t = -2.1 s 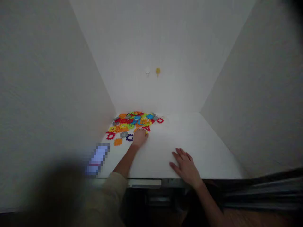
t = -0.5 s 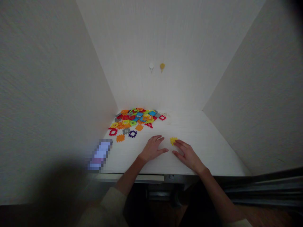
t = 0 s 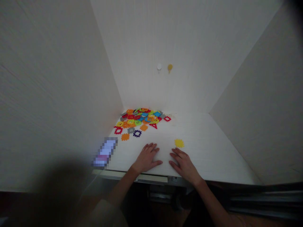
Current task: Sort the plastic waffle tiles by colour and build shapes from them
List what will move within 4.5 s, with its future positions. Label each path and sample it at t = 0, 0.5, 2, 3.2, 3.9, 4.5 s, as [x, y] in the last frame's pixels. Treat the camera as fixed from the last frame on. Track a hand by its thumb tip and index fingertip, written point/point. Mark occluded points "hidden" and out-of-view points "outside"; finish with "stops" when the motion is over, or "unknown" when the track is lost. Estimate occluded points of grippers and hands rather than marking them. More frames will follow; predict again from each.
yellow window-frame tile: hidden hidden [149, 116] [165, 137] stops
left hand: [162, 163]/[160, 150] [152, 122]/[151, 121] [151, 118]/[150, 117] [164, 137]/[162, 133] [164, 138]/[163, 135] [164, 139]/[163, 136]
right hand: [172, 163]/[171, 155] [172, 162]/[170, 155] [173, 161]/[170, 154] [166, 136]/[166, 134] [165, 138]/[167, 136] [166, 139]/[166, 136]

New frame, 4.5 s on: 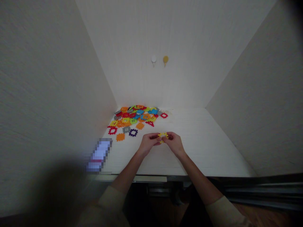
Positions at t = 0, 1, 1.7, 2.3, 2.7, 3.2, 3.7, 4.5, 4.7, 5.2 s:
yellow window-frame tile: [163, 137] [162, 137] [156, 136] [157, 136] stops
left hand: [162, 138]/[160, 135] [160, 137]/[159, 134] [154, 136]/[152, 133] [155, 137]/[154, 134] [156, 138]/[156, 135] stops
right hand: [163, 138]/[164, 135] [169, 136]/[166, 136] [163, 145]/[161, 141] [167, 138]/[166, 136] [163, 137]/[162, 136] [161, 137]/[161, 136] stops

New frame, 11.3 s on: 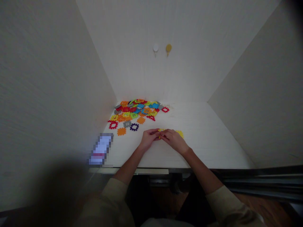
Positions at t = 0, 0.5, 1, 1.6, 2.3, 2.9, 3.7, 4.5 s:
yellow window-frame tile: [160, 134] [161, 133] [161, 134] [161, 133] [162, 134] [162, 134] [169, 134] [179, 134]
small white window insert: hidden hidden [161, 134] [162, 133] [162, 134] [162, 134] [169, 134] [179, 134]
left hand: [160, 133]/[160, 130] [160, 133]/[161, 130] [160, 133]/[160, 130] [159, 133]/[159, 130] [162, 135]/[160, 131] [162, 134]/[159, 131] [169, 139]/[168, 130] [178, 140]/[177, 131]
right hand: [162, 137]/[159, 135] [163, 137]/[161, 136] [163, 137]/[159, 136] [165, 135]/[162, 133] [164, 135]/[164, 129] [165, 140]/[164, 131] [179, 141]/[181, 128] [183, 139]/[182, 131]

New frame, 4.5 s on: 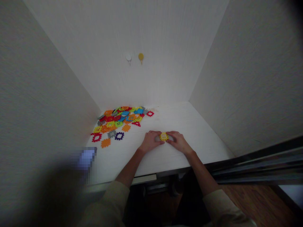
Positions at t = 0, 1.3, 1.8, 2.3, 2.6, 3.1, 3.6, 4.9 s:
yellow open-frame tile: hidden hidden hidden hidden hidden hidden [136, 133] [163, 134]
left hand: [163, 143]/[162, 133] [160, 138]/[161, 134] [155, 142]/[155, 135] [110, 127]/[108, 125] [114, 125]/[108, 125] [113, 125]/[107, 124] [137, 137]/[136, 129] [163, 141]/[163, 129]
right hand: [168, 141]/[166, 133] [169, 137]/[166, 134] [173, 140]/[171, 135] [176, 150]/[176, 144] [176, 150]/[176, 144] [176, 149]/[176, 143] [176, 149]/[175, 143] [176, 144]/[174, 139]

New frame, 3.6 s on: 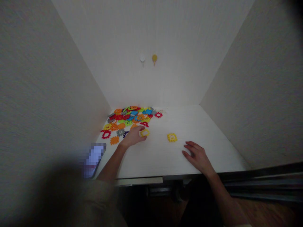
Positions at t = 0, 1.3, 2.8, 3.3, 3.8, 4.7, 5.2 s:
yellow open-frame tile: [144, 133] [172, 136] [177, 135] stops
left hand: [145, 137]/[145, 129] [171, 144]/[172, 131] [175, 140]/[174, 134] [172, 138]/[173, 134] [172, 139]/[172, 132] [150, 124]/[147, 123] [148, 122]/[144, 122]
right hand: [185, 153]/[184, 147] [185, 148]/[183, 142] [182, 138]/[180, 134] [181, 137]/[179, 134] [182, 138]/[180, 132] [165, 154]/[163, 148] [165, 154]/[163, 147]

